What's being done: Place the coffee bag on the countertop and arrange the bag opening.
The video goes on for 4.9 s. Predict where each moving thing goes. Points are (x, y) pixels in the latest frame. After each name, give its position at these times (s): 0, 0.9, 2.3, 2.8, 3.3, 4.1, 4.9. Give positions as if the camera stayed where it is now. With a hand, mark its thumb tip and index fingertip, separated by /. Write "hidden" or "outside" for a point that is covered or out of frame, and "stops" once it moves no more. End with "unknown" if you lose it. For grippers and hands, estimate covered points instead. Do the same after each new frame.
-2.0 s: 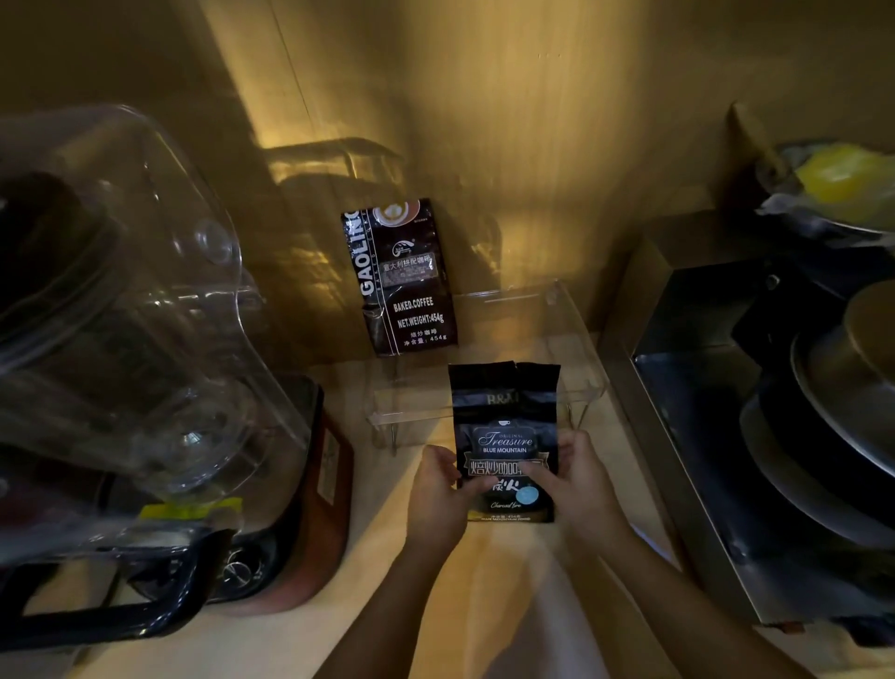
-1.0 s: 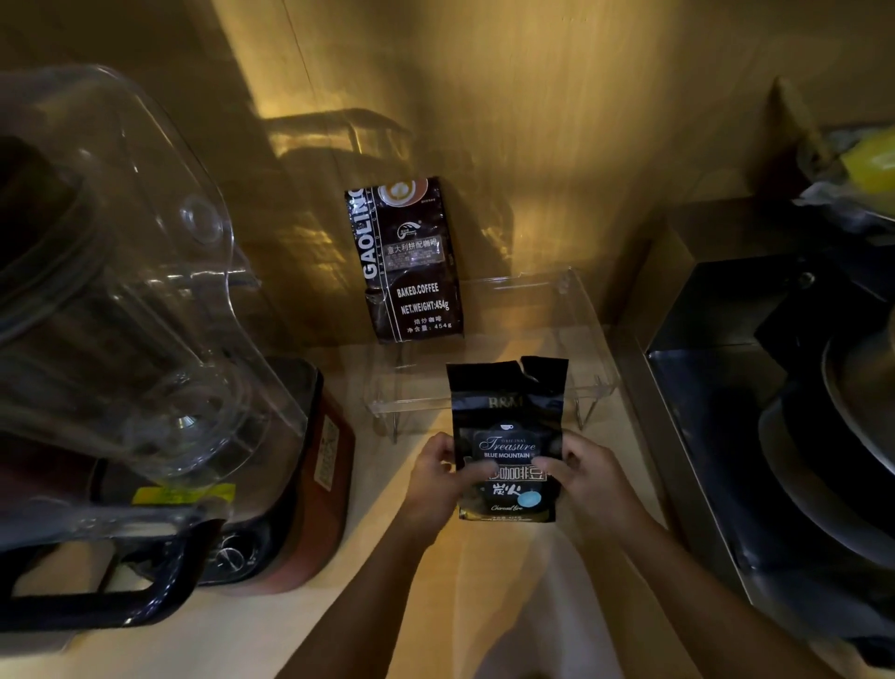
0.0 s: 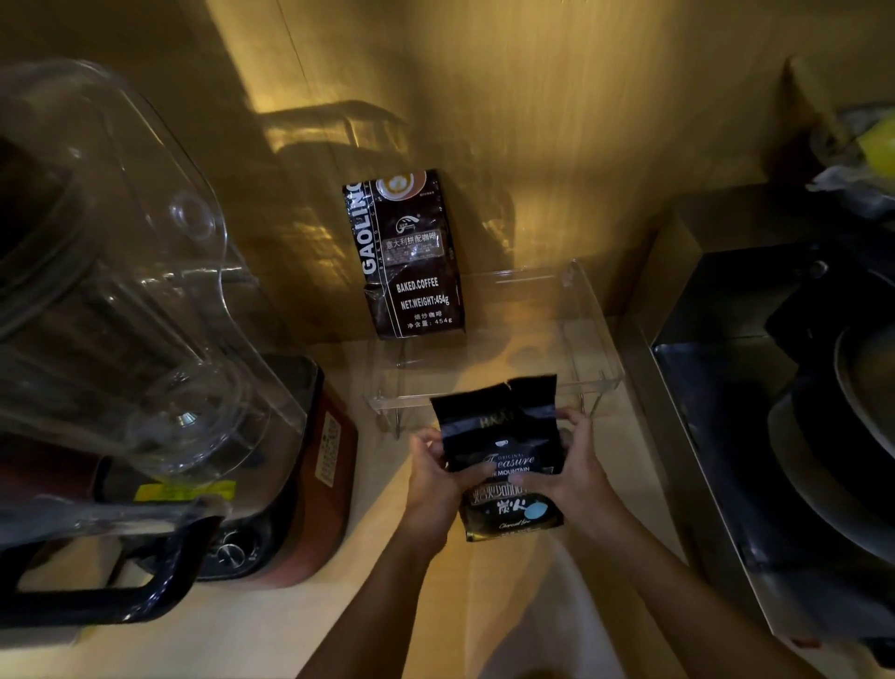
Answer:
left hand: (493, 468)/(454, 431) (506, 442)/(506, 434) (468, 409)/(451, 400) (502, 461)/(485, 412) (483, 442)/(448, 407) (455, 438)/(456, 415) (520, 439)/(523, 429)
right hand: (508, 477)/(545, 412) (524, 442)/(524, 430) (526, 411)/(516, 416) (508, 464)/(511, 439) (530, 450)/(524, 433) (552, 435)/(553, 415) (551, 440)/(552, 439)

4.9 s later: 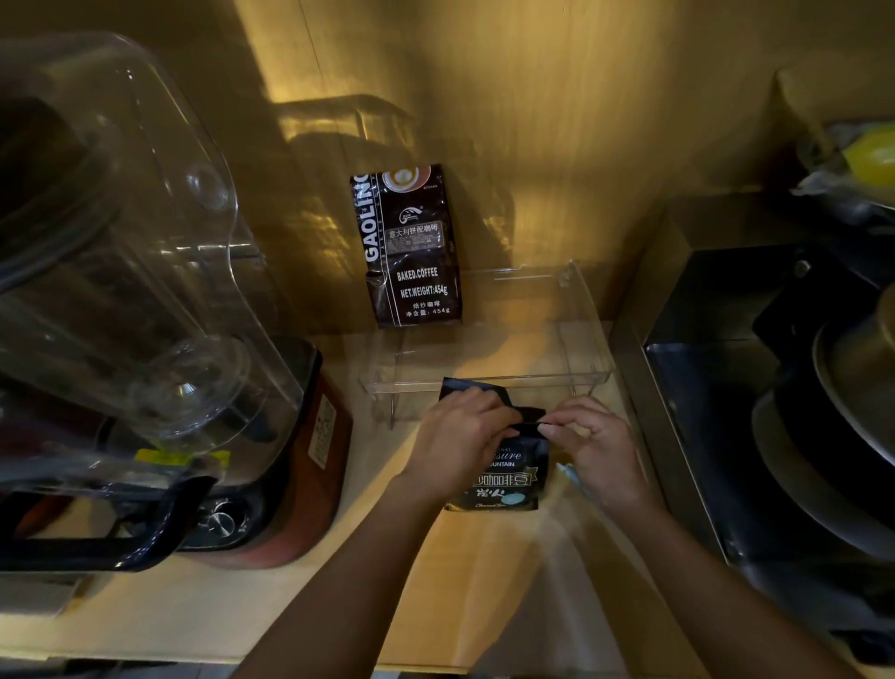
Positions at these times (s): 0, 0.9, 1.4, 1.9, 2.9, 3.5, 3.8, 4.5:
black Treasure Blue Mountain coffee bag: (501, 451) (508, 464) (500, 462) (500, 467) (488, 457) (480, 455) (481, 454) (488, 454)
left hand: (510, 424)/(513, 415) (515, 417)/(515, 419) (495, 415)/(499, 411) (502, 415)/(470, 430) (432, 410)/(433, 415) (427, 417)/(428, 425) (426, 422)/(428, 426) (432, 413)/(432, 421)
right hand: (540, 428)/(540, 424) (533, 422)/(532, 426) (533, 414)/(533, 417) (530, 415)/(531, 417) (514, 404)/(512, 403) (458, 416)/(455, 424) (498, 420)/(493, 415) (523, 408)/(544, 420)

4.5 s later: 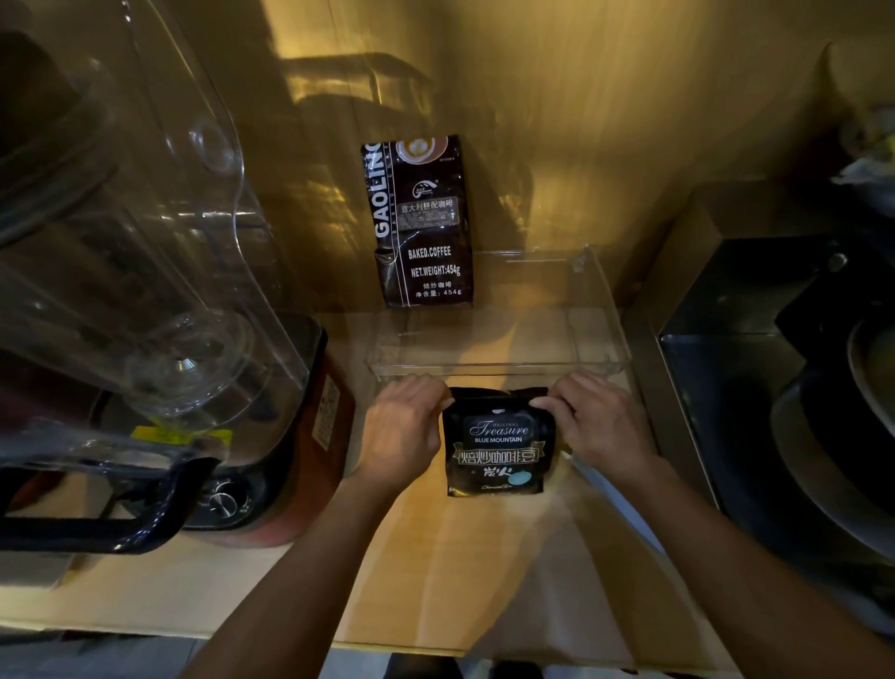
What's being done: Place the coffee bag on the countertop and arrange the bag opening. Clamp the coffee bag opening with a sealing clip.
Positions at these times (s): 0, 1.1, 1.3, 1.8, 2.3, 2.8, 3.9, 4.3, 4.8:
light blue sealing clip: (617, 501) (617, 501) (617, 501) (617, 501) (617, 501) (617, 501) (601, 424) stops
left hand: (442, 399)/(441, 406) (524, 409)/(531, 409) (499, 407)/(505, 405) (446, 397)/(440, 403) (508, 403)/(502, 399) (525, 391)/(524, 398) (544, 410)/(529, 402) (526, 399)/(523, 406) (525, 394)/(524, 400)
right hand: (535, 396)/(557, 409) (553, 400)/(557, 410) (552, 398)/(555, 406) (547, 396)/(550, 402) (549, 395)/(550, 403) (570, 424)/(571, 414) (566, 433)/(568, 417) (581, 442)/(567, 422) (575, 449)/(571, 423)

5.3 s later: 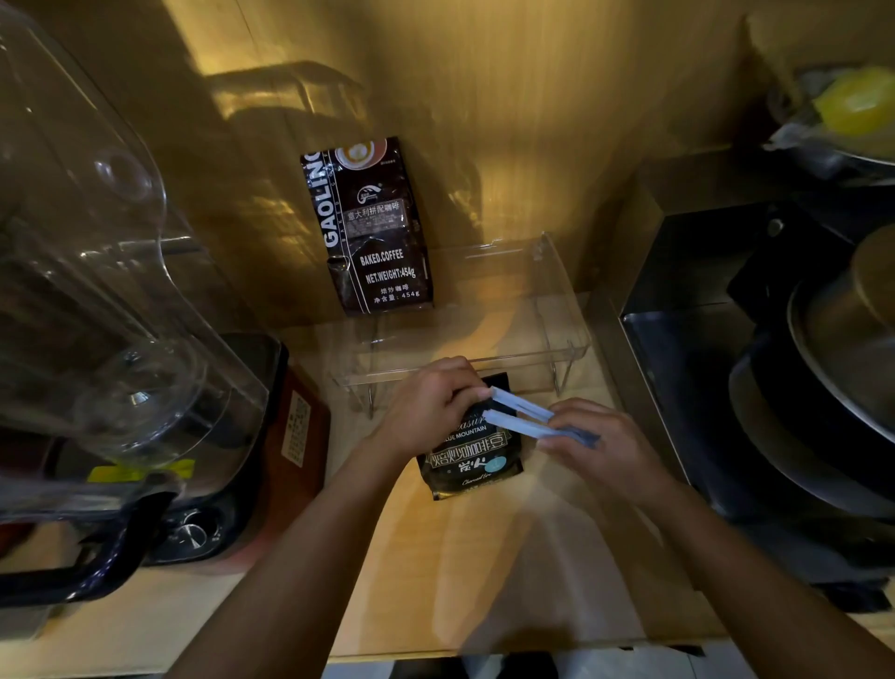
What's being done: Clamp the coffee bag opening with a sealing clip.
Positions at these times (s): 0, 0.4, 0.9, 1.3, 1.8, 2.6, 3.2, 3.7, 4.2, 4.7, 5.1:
light blue sealing clip: (538, 420) (559, 386) (552, 391) (558, 391) (541, 391) (528, 388) (511, 387) (500, 389) (498, 385) (482, 389) (472, 397)
left hand: (488, 386)/(490, 390) (476, 390)/(488, 370) (481, 386)/(483, 384) (482, 383)/(482, 387) (479, 389)/(483, 395) (469, 401)/(486, 395) (476, 399)/(488, 396) (470, 399)/(481, 398) (475, 392)/(481, 399) stops
right hand: (539, 442)/(538, 434) (561, 414)/(563, 401) (552, 411)/(546, 388) (553, 407)/(546, 392) (547, 402)/(541, 385) (540, 404)/(538, 388) (520, 396)/(521, 389) (534, 403)/(535, 391) (516, 392)/(515, 387) (506, 395)/(505, 386) (499, 401)/(498, 388)

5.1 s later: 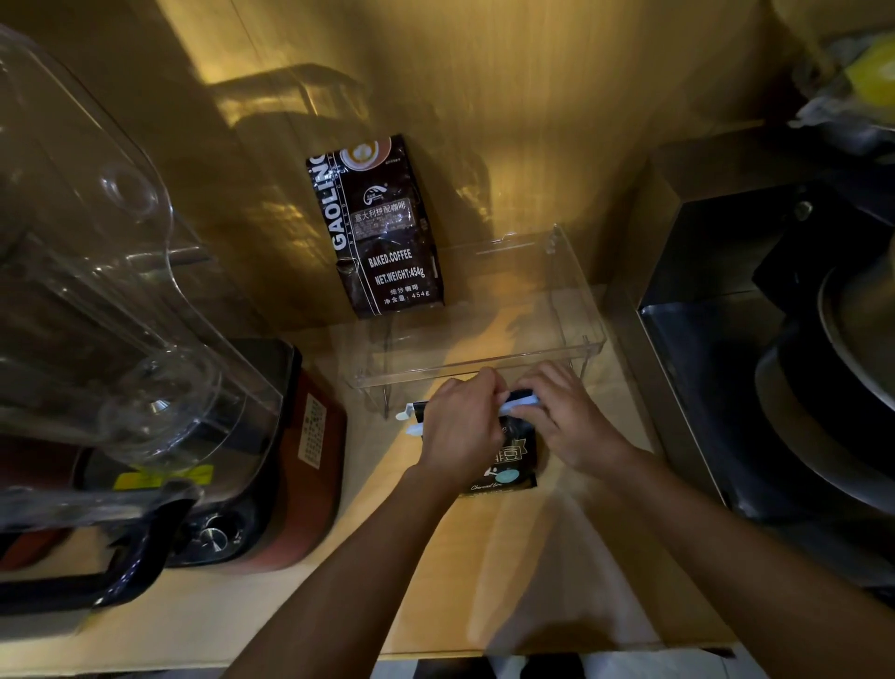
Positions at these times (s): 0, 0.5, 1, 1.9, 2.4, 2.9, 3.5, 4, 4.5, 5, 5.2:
black Treasure Blue Mountain coffee bag: (498, 448) (483, 445) (479, 445) (480, 448) (481, 451) (483, 451) (478, 448) stops
left hand: (494, 392)/(496, 394) (465, 407)/(457, 387) (450, 411)/(449, 397) (452, 411)/(451, 396) (495, 410)/(492, 390) (489, 409)/(483, 403) (464, 409)/(458, 398) (443, 420)/(434, 400) (443, 423)/(435, 404) (434, 415)/(431, 396) (436, 413)/(431, 398)
right hand: (513, 401)/(511, 387) (516, 395)/(517, 384) (514, 397)/(517, 384) (507, 403)/(514, 393) (505, 412)/(512, 398) (504, 406)/(510, 398) (499, 406)/(503, 388) (487, 407)/(494, 395) (464, 410)/(469, 394) (472, 412)/(479, 398) (473, 410)/(481, 397)

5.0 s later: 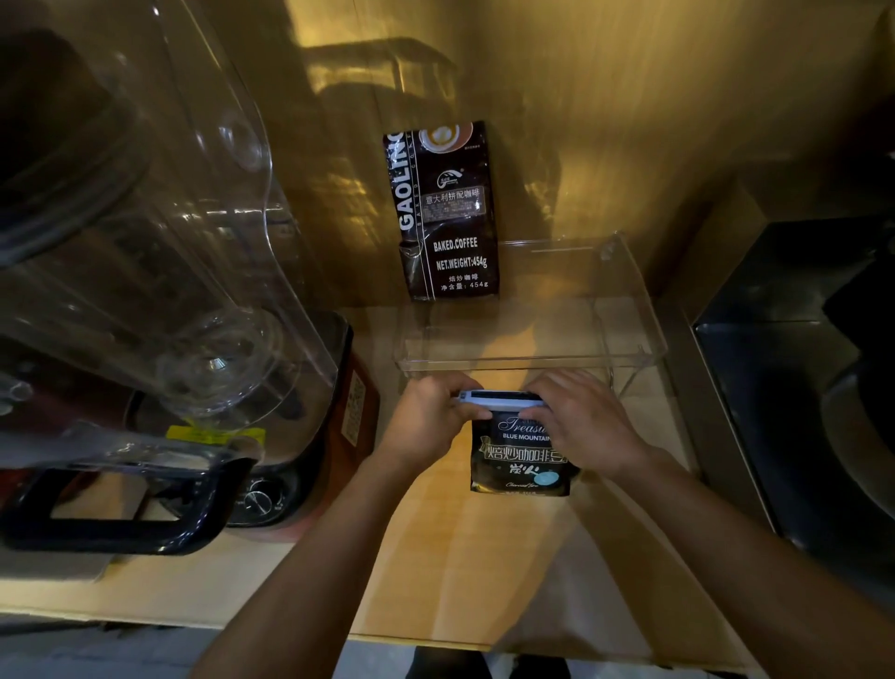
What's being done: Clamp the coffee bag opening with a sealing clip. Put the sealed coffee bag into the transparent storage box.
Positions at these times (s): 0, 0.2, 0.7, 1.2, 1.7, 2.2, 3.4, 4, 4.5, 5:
black Treasure Blue Mountain coffee bag: (519, 447) (519, 446) (520, 445) (524, 448) (523, 447) (525, 446) (531, 439) (552, 405) (604, 249) (579, 270)
light blue sealing clip: (512, 403) (514, 404) (516, 402) (527, 402) (527, 402) (537, 399) (530, 399) (551, 358) (612, 178) (577, 213)
left hand: (485, 406)/(482, 387) (487, 405)/(482, 389) (489, 404)/(484, 392) (498, 404)/(489, 399) (499, 407)/(488, 389) (476, 396)/(462, 409) (514, 457)/(494, 398) (524, 463)/(505, 391) (560, 310)/(537, 247) (550, 327)/(525, 248)
right hand: (522, 408)/(529, 395) (524, 406)/(531, 394) (528, 408)/(538, 398) (513, 404)/(505, 393) (515, 403)/(506, 392) (509, 401)/(509, 391) (542, 468)/(566, 400) (548, 466)/(564, 389) (594, 319)/(616, 251) (577, 337)/(611, 254)

